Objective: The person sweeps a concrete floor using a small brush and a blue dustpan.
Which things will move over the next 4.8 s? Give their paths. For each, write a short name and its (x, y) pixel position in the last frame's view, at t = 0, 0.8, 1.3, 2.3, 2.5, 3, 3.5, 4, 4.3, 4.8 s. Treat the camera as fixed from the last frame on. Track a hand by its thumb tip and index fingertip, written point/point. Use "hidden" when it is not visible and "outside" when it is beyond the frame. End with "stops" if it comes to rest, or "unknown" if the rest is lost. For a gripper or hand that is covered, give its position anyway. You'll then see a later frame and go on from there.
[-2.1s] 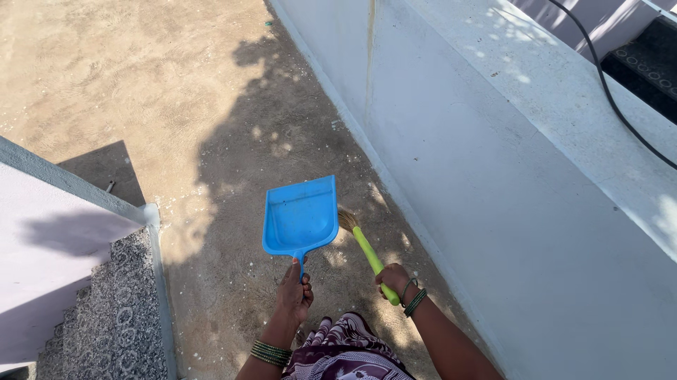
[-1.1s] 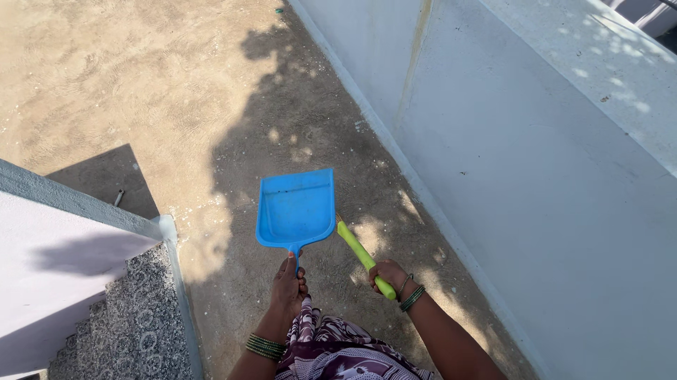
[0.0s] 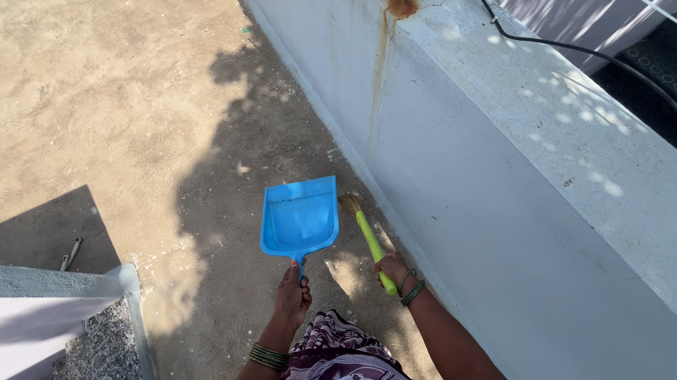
blue plastic dustpan: (299, 221) (441, 250) (523, 335) outside outside outside outside outside outside outside
brush with lime-green handle: (371, 241) (456, 327) outside outside outside outside outside outside outside outside
left hand: (294, 262)/(306, 261) (407, 280)/(414, 284) (478, 360)/(478, 361) outside outside outside outside outside outside outside
right hand: (373, 267)/(382, 257) (446, 357)/(456, 351) outside outside outside outside outside outside outside outside

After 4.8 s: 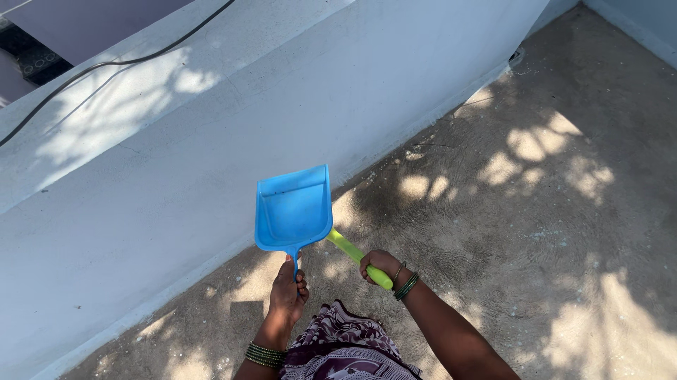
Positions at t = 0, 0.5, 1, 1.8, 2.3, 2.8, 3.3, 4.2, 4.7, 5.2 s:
blue plastic dustpan: (294, 211) (318, 203) (387, 191) (409, 185) (399, 187) (422, 188) (465, 189) (523, 175) (553, 171) (555, 127)
brush with lime-green handle: (350, 250) (398, 222) (476, 227) (465, 228) (492, 274) (488, 244) (522, 264) (567, 265) (625, 267) (577, 208)
left hand: (287, 258)/(301, 255) (309, 247)/(322, 247) (371, 230)/(378, 233) (382, 218)/(392, 225) (372, 219)/(382, 226) (394, 219)/(403, 227) (439, 221)/(440, 230) (494, 208)/(495, 215) (517, 202)/(516, 211) (518, 154)/(520, 166)
right hand: (360, 263)/(363, 267) (398, 249)/(396, 251) (464, 250)/(462, 252) (459, 240)/(461, 245) (465, 268)/(470, 272) (471, 259)/(475, 265) (495, 271)/(501, 276) (539, 271)/(544, 274) (592, 277)/(596, 282) (552, 219)/(554, 221)

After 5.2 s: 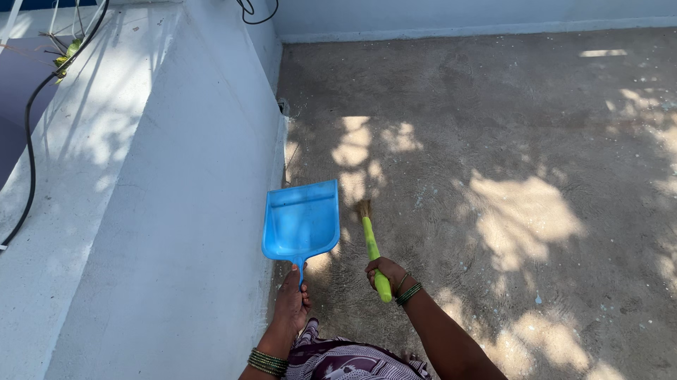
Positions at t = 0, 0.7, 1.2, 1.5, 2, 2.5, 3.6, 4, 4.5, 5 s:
blue plastic dustpan: (301, 224) (333, 207) (367, 182) (381, 182) (381, 182) (394, 160) (337, 147) (337, 146) (348, 146) (359, 131)
brush with lime-green handle: (372, 247) (425, 224) (412, 229) (457, 201) (419, 232) (472, 201) (433, 169) (391, 180) (439, 169) (416, 158)
left hand: (294, 266)/(307, 265) (325, 244)/(336, 248) (363, 220)/(373, 224) (376, 219)/(385, 222) (379, 218)/(385, 220) (388, 193)/(395, 196) (336, 178)/(342, 181) (336, 178)/(343, 179) (347, 176)/(353, 180) (359, 161)/(364, 165)
right hand: (367, 268)/(368, 268) (410, 235)/(415, 236) (408, 235)/(415, 236) (450, 221)/(455, 220) (419, 245)/(422, 246) (459, 220)/(464, 220) (422, 183)/(427, 184) (395, 195)/(394, 197) (428, 184)/(432, 185) (421, 174)/(428, 174)

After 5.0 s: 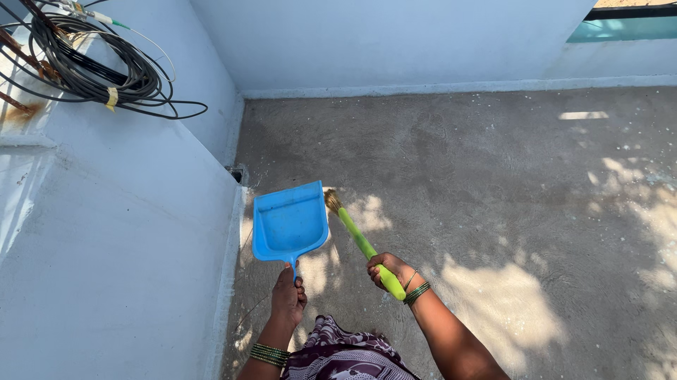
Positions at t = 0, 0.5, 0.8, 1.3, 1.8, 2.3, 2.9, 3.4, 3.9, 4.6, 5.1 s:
blue plastic dustpan: (291, 225) (292, 218) (296, 217) (295, 214) (284, 207) (300, 198) (328, 191) (334, 194) (333, 190) (313, 174) (307, 172)
brush with lime-green handle: (363, 244) (386, 239) (358, 255) (406, 235) (343, 245) (408, 217) (394, 209) (413, 221) (396, 212) (397, 205) (373, 203)
left hand: (288, 264)/(298, 262) (290, 259)/(300, 255) (294, 256)/(304, 254) (288, 252)/(299, 253) (278, 243)/(288, 242) (294, 232)/(304, 233) (325, 226)/(334, 227) (332, 229)/(340, 229) (328, 224)/(337, 225) (306, 208)/(315, 209) (301, 204)/(310, 206)
right hand: (368, 263)/(375, 264) (379, 257)/(384, 258) (360, 270)/(366, 272) (392, 251)/(397, 253) (345, 263)/(348, 264) (394, 236)/(398, 237) (398, 229)/(402, 232) (406, 242)/(409, 244) (404, 240)/(406, 247) (387, 230)/(393, 232) (374, 230)/(377, 231)

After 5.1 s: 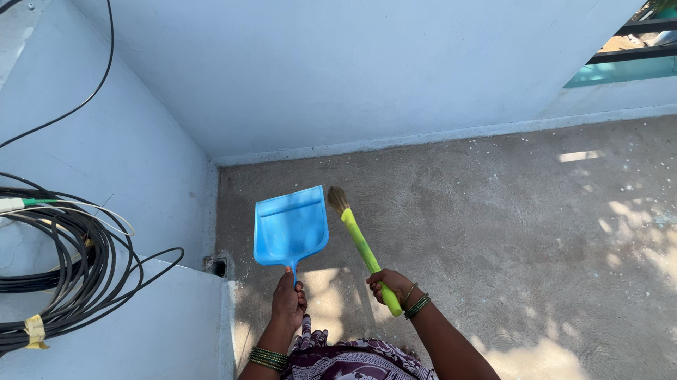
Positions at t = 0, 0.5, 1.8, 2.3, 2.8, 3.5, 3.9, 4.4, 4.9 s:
blue plastic dustpan: (291, 229) (290, 234) (298, 222) (282, 225) (248, 226) (240, 246) (202, 278) (187, 285) (198, 277)
brush with lime-green handle: (364, 250) (377, 250) (377, 249) (381, 238) (325, 250) (322, 244) (302, 245) (274, 270) (294, 247)
left hand: (288, 268)/(297, 266) (288, 272)/(298, 273) (301, 261)/(310, 258) (282, 261)/(290, 263) (251, 263)/(262, 261) (247, 284)/(258, 282) (215, 317)/(228, 310) (199, 325)/(215, 316) (207, 318)/(222, 309)
right hand: (369, 281)/(372, 281) (371, 277)/(379, 278) (383, 276)/(388, 276) (376, 264)/(380, 263) (335, 277)/(337, 277) (324, 272)/(327, 271) (310, 279)/(313, 276) (288, 297)/(290, 295) (297, 281)/(300, 276)

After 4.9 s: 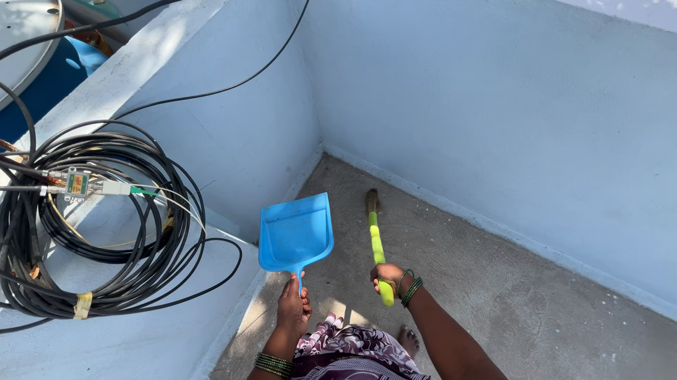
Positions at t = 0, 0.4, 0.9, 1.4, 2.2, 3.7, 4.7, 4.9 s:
blue plastic dustpan: (296, 235) (316, 218) (345, 216) (377, 216) (385, 228) (400, 233) (423, 233) (423, 232)
brush with lime-green handle: (378, 246) (370, 251) (438, 257) (435, 254) (443, 281) (506, 319) (518, 326) (481, 308)
left hand: (293, 274)/(303, 272) (311, 255)/(321, 254) (337, 252)/(346, 254) (367, 251)/(373, 253) (374, 263)/(380, 266) (386, 267)/(392, 270) (405, 265)/(411, 269) (405, 264)/(410, 268)
right hand: (370, 278)/(374, 275) (375, 274)/(375, 276) (420, 281)/(425, 282) (432, 284)/(435, 286) (436, 306)/(439, 308) (478, 331)/(483, 332) (490, 336)/(493, 338) (463, 328)/(466, 328)

